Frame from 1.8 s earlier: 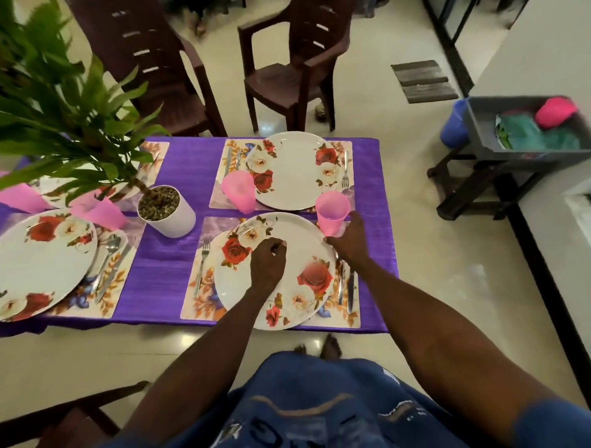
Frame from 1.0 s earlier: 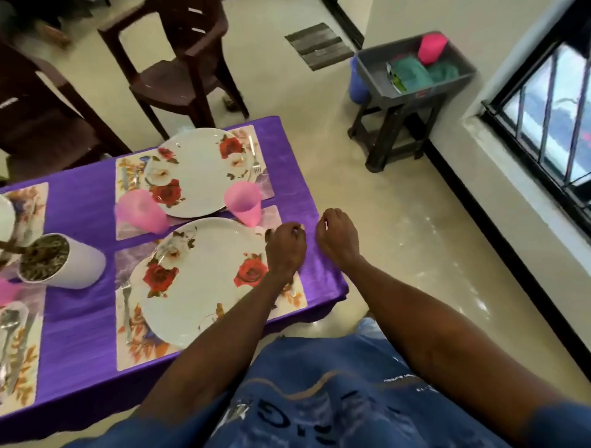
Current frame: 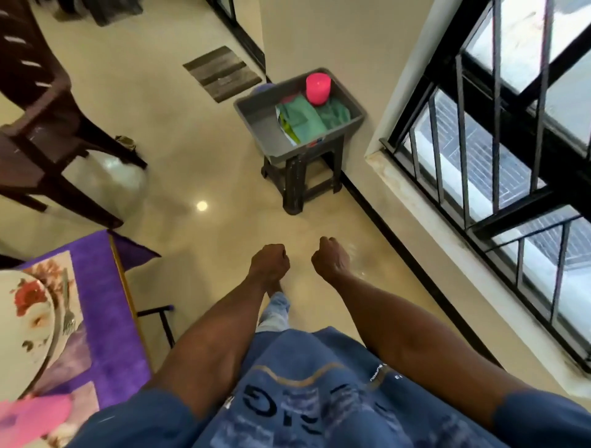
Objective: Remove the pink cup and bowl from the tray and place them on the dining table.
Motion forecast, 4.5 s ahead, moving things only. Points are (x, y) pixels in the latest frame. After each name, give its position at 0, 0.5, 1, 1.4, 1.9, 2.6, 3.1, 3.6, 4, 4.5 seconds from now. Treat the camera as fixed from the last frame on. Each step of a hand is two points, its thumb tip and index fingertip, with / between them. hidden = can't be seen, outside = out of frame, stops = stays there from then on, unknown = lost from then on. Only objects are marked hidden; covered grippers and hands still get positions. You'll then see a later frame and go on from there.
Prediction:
pink plastic bowl: (318, 88) (318, 88) (318, 88) (318, 88) (318, 87) (298, 63) (201, 75) (43, 144) outside outside
left hand: (283, 258)/(281, 259) (265, 154)/(264, 157) (283, 97)/(282, 103) (303, 74)/(299, 78) (311, 77)/(311, 81) (285, 47)/(290, 59) (188, 65)/(193, 73) (18, 141)/(32, 148) outside outside
right hand: (320, 254)/(321, 251) (305, 150)/(304, 150) (320, 97)/(322, 102) (329, 81)/(329, 90) (319, 85)/(326, 93) (305, 60)/(306, 65) (202, 61)/(206, 69) (31, 125)/(42, 132) outside outside

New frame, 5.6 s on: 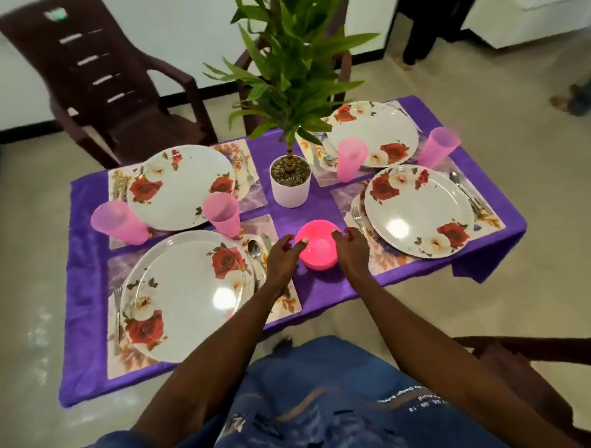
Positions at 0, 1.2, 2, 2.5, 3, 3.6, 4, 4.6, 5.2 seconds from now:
pink plastic bowl: (319, 245) (323, 244) (323, 244) (323, 244) (323, 244) (323, 244) (330, 247) (330, 248) (327, 255)
pink plastic bowl: hidden (238, 261) (214, 263) (214, 260) stops
left hand: (307, 239)/(299, 239) (215, 276)/(218, 276) (188, 275)/(192, 272) (190, 271)/(193, 273) (188, 269)/(191, 275) (267, 256)/(269, 266) (306, 247)/(299, 252) (318, 250)/(318, 262) (317, 248)/(319, 258)
right hand: (335, 232)/(340, 233) (262, 256)/(263, 260) (232, 263)/(229, 269) (235, 260)/(232, 268) (228, 258)/(229, 266) (294, 241)/(292, 248) (348, 230)/(353, 227) (349, 241)/(349, 234) (355, 246)/(353, 245)

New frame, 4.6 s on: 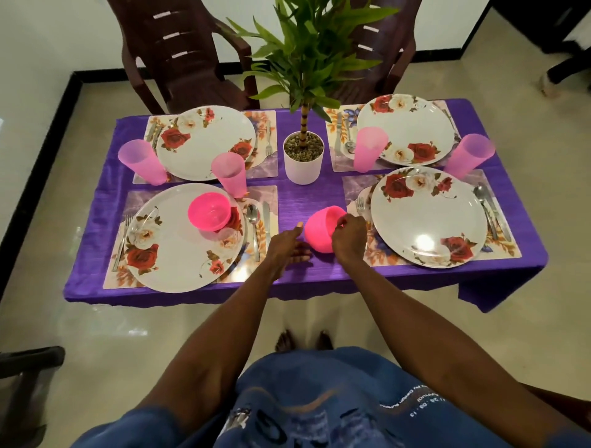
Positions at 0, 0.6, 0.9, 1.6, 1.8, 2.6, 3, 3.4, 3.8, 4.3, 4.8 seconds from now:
pink plastic bowl: (323, 230) (318, 235) (316, 230) (390, 200) (405, 200) (401, 202) (430, 205) (516, 216) outside outside (584, 112)
pink plastic bowl: hidden (321, 230) (342, 218) (456, 196) (456, 193) (447, 187) stops
left hand: (304, 225)/(304, 237) (304, 222)/(305, 234) (312, 227)/(308, 233) (385, 203)/(385, 204) (403, 202)/(405, 200) (402, 200)/(398, 198) (426, 200)/(431, 200) (515, 202)/(517, 202) outside outside outside
right hand: (340, 225)/(342, 219) (344, 232)/(343, 230) (365, 222)/(364, 220) (474, 208)/(474, 209) (472, 203)/(473, 204) (459, 198)/(462, 198) (480, 203)/(478, 203) (563, 201)/(566, 207) outside outside outside

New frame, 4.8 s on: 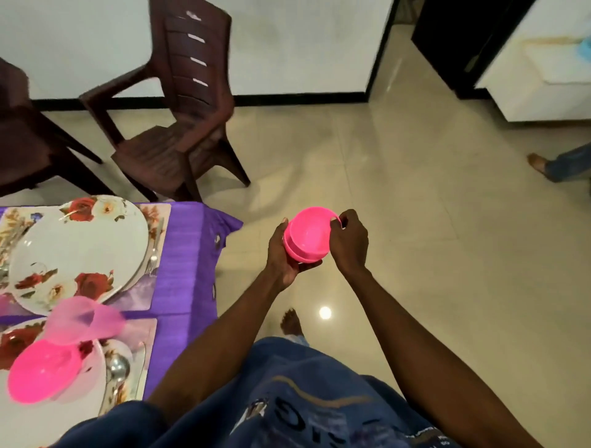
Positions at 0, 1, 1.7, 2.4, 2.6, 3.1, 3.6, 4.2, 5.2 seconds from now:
pink plastic bowl: (307, 238) (188, 124) (88, 214) (71, 276) (71, 270) (74, 267) (71, 267) (27, 252) outside
pink plastic bowl: (314, 231) (186, 109) (50, 169) (19, 257) (25, 257) (22, 260) (14, 257) stops
left hand: (291, 222)/(306, 228) (167, 121)/(177, 127) (63, 208)/(66, 211) (60, 268)/(55, 277) (58, 261)/(54, 270) (58, 254)/(70, 268) (60, 254)/(68, 268) (15, 247)/(5, 250) outside
right hand: (338, 221)/(339, 226) (185, 97)/(192, 98) (39, 157)/(45, 159) (4, 252)/(7, 249) (9, 254)/(10, 253) (0, 259)/outside outside outside outside

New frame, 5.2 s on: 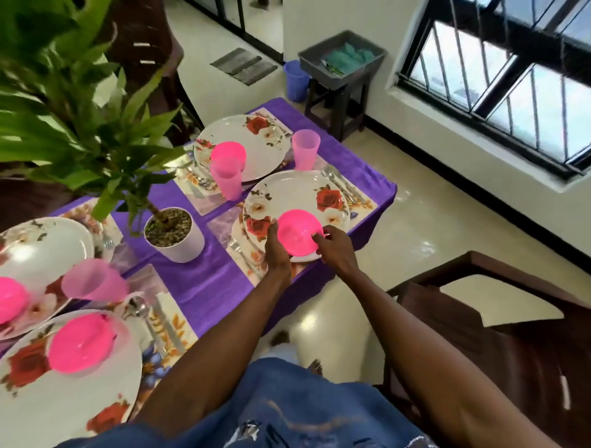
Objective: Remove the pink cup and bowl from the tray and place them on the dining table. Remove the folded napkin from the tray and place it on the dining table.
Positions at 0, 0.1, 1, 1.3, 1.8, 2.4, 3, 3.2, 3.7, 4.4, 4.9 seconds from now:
pink plastic bowl: (299, 232) (302, 224) (299, 186) (298, 185) (298, 184) (298, 184) (298, 184) (298, 184) hidden hidden hidden
left hand: (280, 221)/(283, 222) (286, 210)/(286, 212) (286, 201)/(292, 202) (289, 201)/(295, 202) (318, 182)/(323, 192) (369, 152)/(367, 164) (403, 116)/(403, 120) (406, 112)/(405, 119) (374, 94)/(369, 100) (330, 42)/(327, 46) (332, 34)/(331, 37)
right hand: (315, 232)/(318, 231) (320, 225)/(320, 227) (316, 183)/(316, 191) (316, 181)/(318, 189) (339, 170)/(338, 178) (392, 152)/(389, 159) (426, 109)/(423, 116) (430, 100)/(427, 108) (398, 84)/(396, 89) (355, 42)/(354, 46) (353, 40)/(353, 43)

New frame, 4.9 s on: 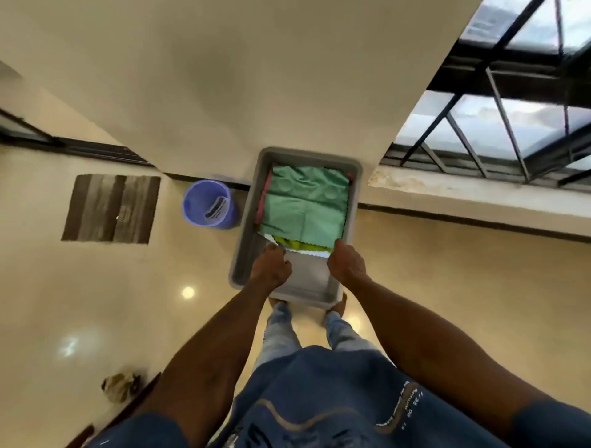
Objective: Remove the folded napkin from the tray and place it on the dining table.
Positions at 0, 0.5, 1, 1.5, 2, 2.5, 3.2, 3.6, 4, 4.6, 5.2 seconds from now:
green cloth napkin: (306, 205) (306, 205) (305, 201) (305, 199) (297, 198) (303, 198) (290, 307) (283, 323) (276, 328) (271, 299) (272, 261)
left hand: (288, 262)/(282, 254) (275, 257)/(282, 242) (280, 244)/(286, 235) (286, 240)/(282, 218) (265, 192)/(277, 180) (229, 173)/(237, 164) (263, 286)/(261, 293) (271, 335)/(268, 348) (274, 354)/(283, 348) (248, 303)/(257, 307) (205, 250)/(216, 225)
right hand: (337, 258)/(336, 253) (303, 258)/(303, 243) (303, 253)/(301, 245) (307, 245)/(304, 238) (318, 209)/(319, 193) (365, 242)/(368, 223) (319, 332)/(315, 333) (276, 344)/(273, 350) (298, 354)/(277, 337) (280, 348)/(311, 337) (251, 308)/(257, 303)

